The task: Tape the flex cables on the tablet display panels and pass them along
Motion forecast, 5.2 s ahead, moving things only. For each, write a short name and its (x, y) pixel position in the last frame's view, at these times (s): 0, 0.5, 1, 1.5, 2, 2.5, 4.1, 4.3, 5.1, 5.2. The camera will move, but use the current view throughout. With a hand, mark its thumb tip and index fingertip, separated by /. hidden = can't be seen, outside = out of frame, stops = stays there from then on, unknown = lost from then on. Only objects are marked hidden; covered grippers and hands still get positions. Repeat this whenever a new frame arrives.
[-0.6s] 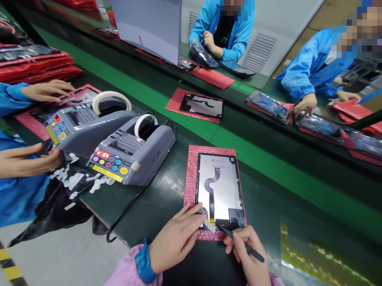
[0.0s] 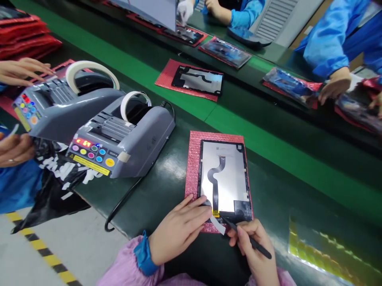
black tweezers: (248, 239) (248, 238) (263, 232) (230, 179) (231, 167) (245, 170) hidden hidden (367, 255) (363, 253)
tablet display panel with flex cable: (224, 181) (223, 181) (221, 180) (221, 180) (221, 180) (218, 185) (239, 73) stops
red bubble wrap sleeve: (218, 183) (218, 182) (216, 182) (216, 182) (216, 182) (213, 185) (217, 78) stops
clear sheet of yellow tape pieces: (334, 254) (334, 254) (334, 254) (334, 254) (334, 254) (334, 254) (334, 254) (334, 254) (334, 244) (333, 244)
white tape strip: (215, 219) (219, 230) (228, 230) (205, 192) (205, 183) (207, 190) hidden hidden hidden hidden
left hand: (201, 223)/(214, 213) (198, 224)/(218, 219) (197, 244)/(221, 235) (185, 220)/(204, 211) (207, 212)/(211, 202) (201, 221)/(207, 187) unknown
right hand: (239, 227)/(240, 239) (237, 226)/(240, 238) (240, 242)/(249, 240) (211, 181)/(229, 186) (208, 172)/(223, 176) (234, 168)/(251, 169) unknown

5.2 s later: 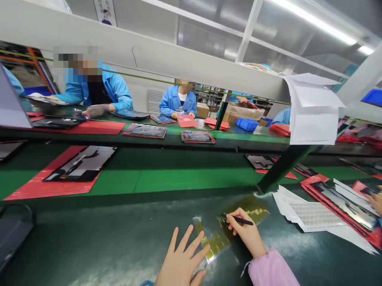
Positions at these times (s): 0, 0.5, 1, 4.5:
black tweezers: (238, 220) (249, 221) (249, 268) hidden
tablet display panel with flex cable: (261, 162) (261, 162) (261, 162) (212, 166)
red bubble wrap sleeve: (271, 168) (271, 168) (271, 168) (218, 171)
clear sheet of yellow tape pieces: (230, 229) (233, 231) (241, 262) hidden
left hand: (198, 271)/(213, 246) (195, 272)/(212, 253) outside (157, 219)/(136, 201)
right hand: (227, 215)/(231, 220) (235, 213)/(236, 220) (234, 262)/(236, 268) (204, 170)/(205, 166)

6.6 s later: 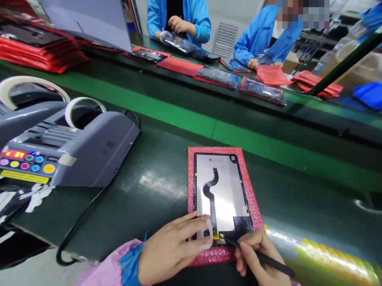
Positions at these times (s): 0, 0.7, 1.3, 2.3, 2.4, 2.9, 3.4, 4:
black tweezers: (260, 256) (254, 258) (255, 257) (272, 247) (260, 227) (228, 188) (224, 180) (267, 196)
white tape strip: (209, 234) (208, 233) (213, 238) (225, 259) (219, 240) (205, 200) (206, 196) (208, 201)
left hand: (198, 243)/(212, 245) (198, 242)/(216, 238) (201, 245)/(215, 250) (199, 266)/(219, 255) (190, 247)/(209, 241) (185, 218)/(201, 216) (200, 225)/(203, 221) (203, 257)/(220, 240)
right hand: (242, 241)/(245, 253) (235, 240)/(240, 255) (234, 243)/(238, 256) (237, 245)/(265, 255) (227, 232)/(254, 236) (206, 190)/(224, 188) (203, 184)/(219, 178) (251, 188)/(265, 189)

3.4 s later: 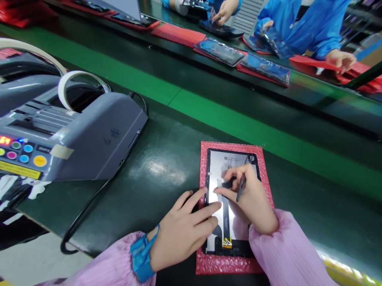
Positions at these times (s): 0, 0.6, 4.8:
black tweezers: (242, 183) (290, 205) hidden
left hand: (211, 229)/(214, 224) (211, 261)/(231, 247) unknown
right hand: (216, 184)/(236, 180) (272, 194)/(287, 197) unknown

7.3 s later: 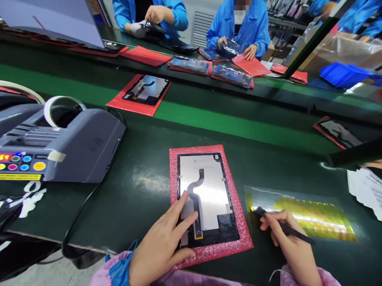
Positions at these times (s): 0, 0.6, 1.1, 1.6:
black tweezers: (285, 227) (243, 252) (236, 255) (235, 252)
left hand: (191, 247)/(197, 214) (188, 251)/(201, 228) (192, 250)/(204, 229) (192, 250)/(203, 236)
right hand: (268, 215)/(268, 222) (230, 244)/(232, 255) (218, 245)/(220, 255) (216, 242)/(218, 251)

